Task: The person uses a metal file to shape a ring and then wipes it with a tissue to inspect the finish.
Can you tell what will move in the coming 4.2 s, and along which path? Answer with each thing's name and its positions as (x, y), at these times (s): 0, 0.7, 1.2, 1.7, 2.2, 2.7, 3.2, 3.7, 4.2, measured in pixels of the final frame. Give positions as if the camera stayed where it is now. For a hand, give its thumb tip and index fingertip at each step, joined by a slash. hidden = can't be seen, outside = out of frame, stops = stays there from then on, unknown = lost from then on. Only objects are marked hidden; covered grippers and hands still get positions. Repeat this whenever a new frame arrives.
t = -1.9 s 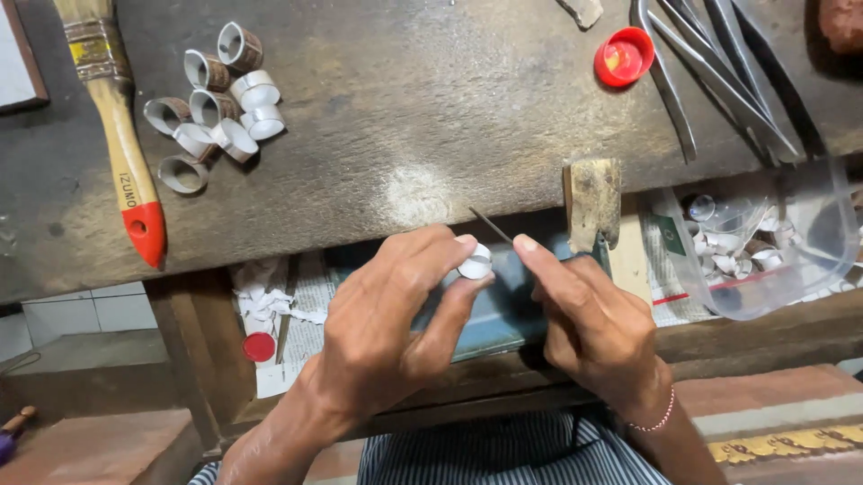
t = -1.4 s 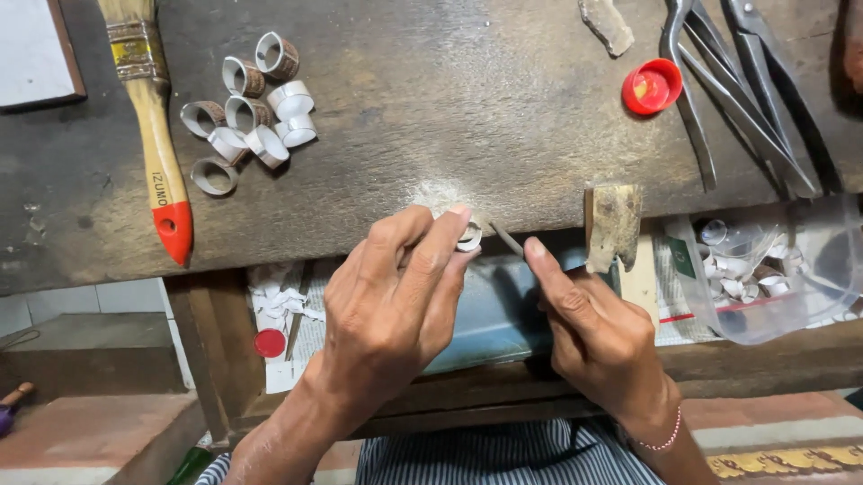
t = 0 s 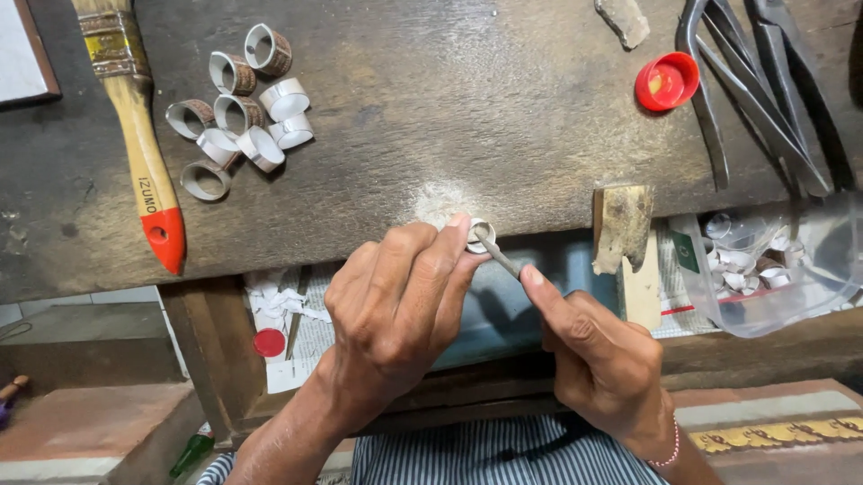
thin metal file: (500, 256) (498, 255) (475, 226) (477, 229) (492, 238) stops
right hand: (558, 309)/(533, 277) (560, 308)/(529, 277) (541, 287)/(513, 251) (552, 283)/(510, 252) (562, 289)/(519, 261) (556, 294)/(526, 264) stops

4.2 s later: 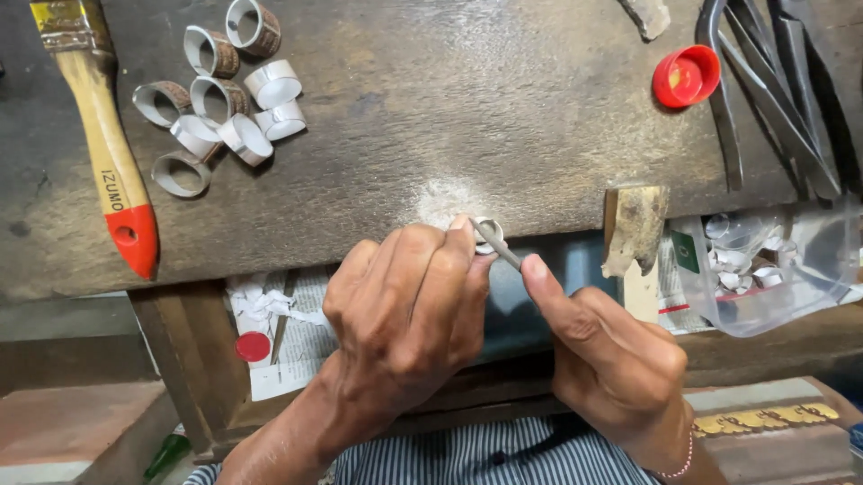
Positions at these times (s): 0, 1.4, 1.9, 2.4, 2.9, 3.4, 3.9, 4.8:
thin metal file: (498, 245) (522, 237) (478, 218) (487, 214) (494, 229) (484, 229) (471, 205) (489, 223)
right hand: (563, 301)/(535, 269) (582, 299)/(556, 262) (551, 285)/(522, 244) (550, 293)/(530, 239) (563, 297)/(536, 253) (560, 285)/(525, 250) (539, 279)/(513, 235) (562, 284)/(528, 254)

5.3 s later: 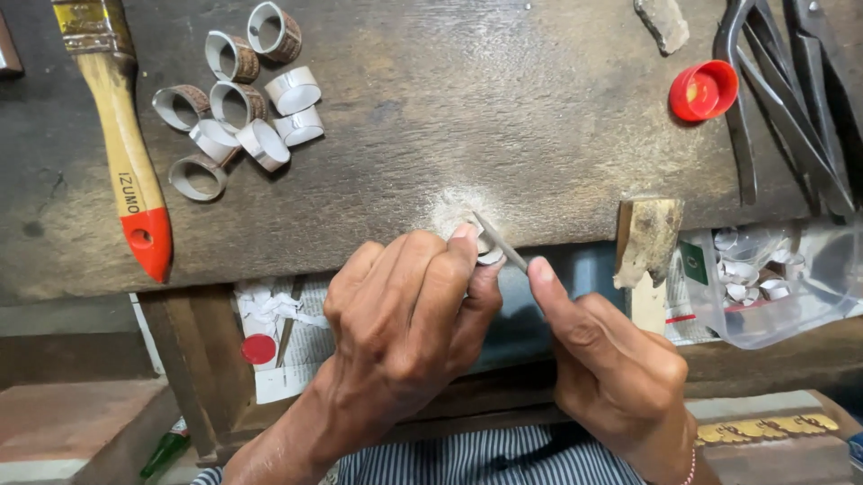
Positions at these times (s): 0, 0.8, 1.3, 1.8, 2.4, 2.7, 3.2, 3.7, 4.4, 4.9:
thin metal file: (502, 242) (515, 259) (505, 253) (504, 254) (476, 211) (506, 252) (506, 227) (501, 233) (499, 255) (476, 219)
right hand: (563, 306)/(538, 270) (585, 322)/(557, 286) (567, 318)/(542, 283) (563, 310)/(540, 279) (555, 277)/(520, 241) (569, 310)/(543, 277) (564, 292)/(547, 254) (578, 304)/(547, 266) (569, 311)/(538, 279) (552, 285)/(521, 246)

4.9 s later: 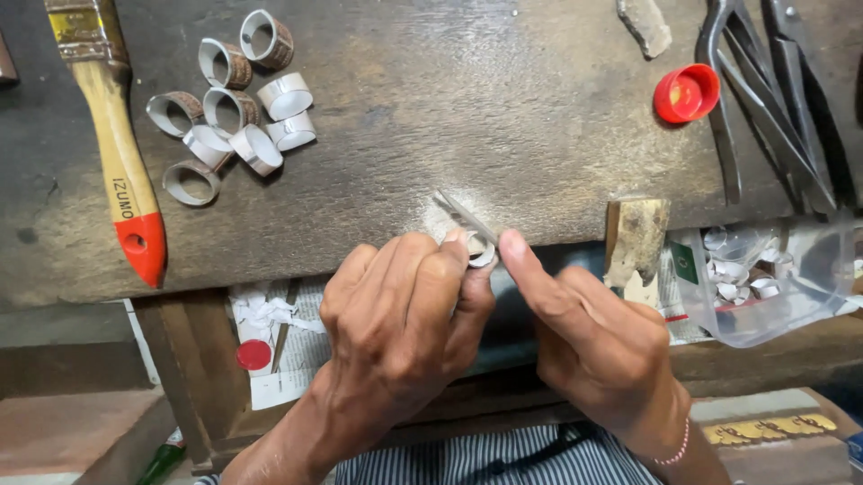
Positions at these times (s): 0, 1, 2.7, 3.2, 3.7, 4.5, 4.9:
paper-wrapped metal ring: (479, 249) (495, 259) (486, 271) (486, 282) (501, 298) (526, 297) (525, 295)
thin metal file: (468, 218) (495, 227) hidden hidden hidden (562, 293) (560, 285)
left hand: (478, 262)/(463, 247) (510, 275)/(476, 232) (494, 284)/(477, 249) (492, 293)/(477, 262) (515, 328)/(498, 274) (508, 326)/(530, 272) (524, 334)/(531, 276)
right hand: (544, 282)/(512, 244) (562, 292)/(542, 251) unknown

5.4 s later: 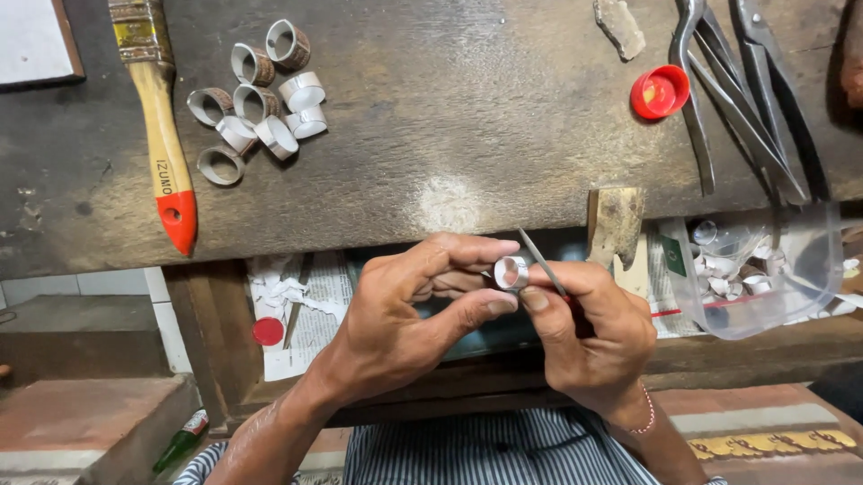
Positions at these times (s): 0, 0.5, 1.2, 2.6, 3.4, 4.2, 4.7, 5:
paper-wrapped metal ring: (510, 272) (505, 273) (477, 219) (475, 209) stops
thin metal file: (543, 264) (536, 260) (498, 216) (491, 236) (495, 229) (460, 204) (459, 193) (484, 217)
left hand: (505, 304)/(508, 250) (508, 300)/(501, 250) (487, 234)/(461, 201) (468, 226)/(460, 211) (472, 230)/(460, 210) (474, 224)/(461, 213) (469, 222)/(460, 214) (474, 221)/(460, 203)
right hand: (537, 289)/(530, 275) (532, 286)/(528, 272) (550, 283)/(532, 239) (542, 284)/(519, 251) (556, 283)/(527, 248) (535, 259)/(505, 226) (533, 255)/(506, 221) (548, 273)/(516, 240)

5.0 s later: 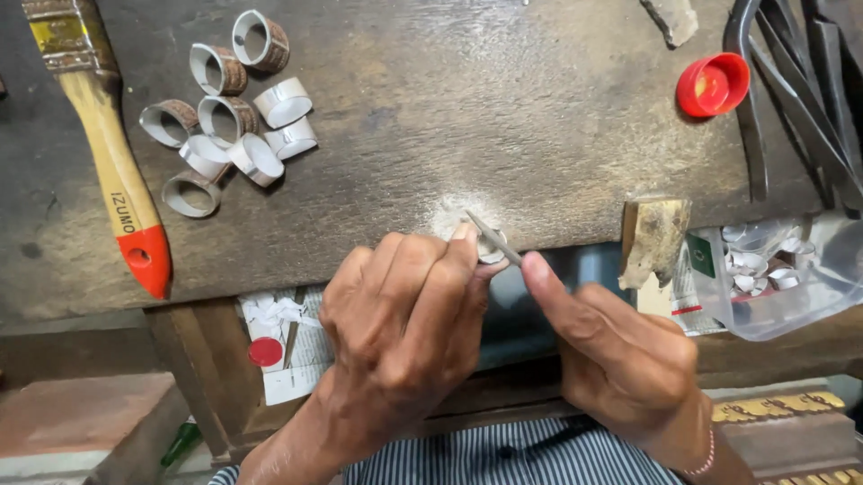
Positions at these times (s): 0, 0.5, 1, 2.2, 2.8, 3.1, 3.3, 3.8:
thin metal file: (495, 238) (482, 218) (505, 227) (511, 263) (477, 231) (509, 266) (465, 215) (463, 213)
left hand: (490, 263)/(470, 236) (493, 267)/(470, 254) (500, 269)/(473, 248) (497, 272)/(473, 247) (489, 270)/(472, 254) (486, 272)/(470, 255) stops
right hand: (568, 299)/(533, 268) (556, 293)/(531, 254) (568, 304)/(544, 256) (572, 321)/(552, 284) (554, 297)/(526, 261) (577, 325)/(553, 287) (550, 284)/(516, 248) (549, 287)/(526, 242)

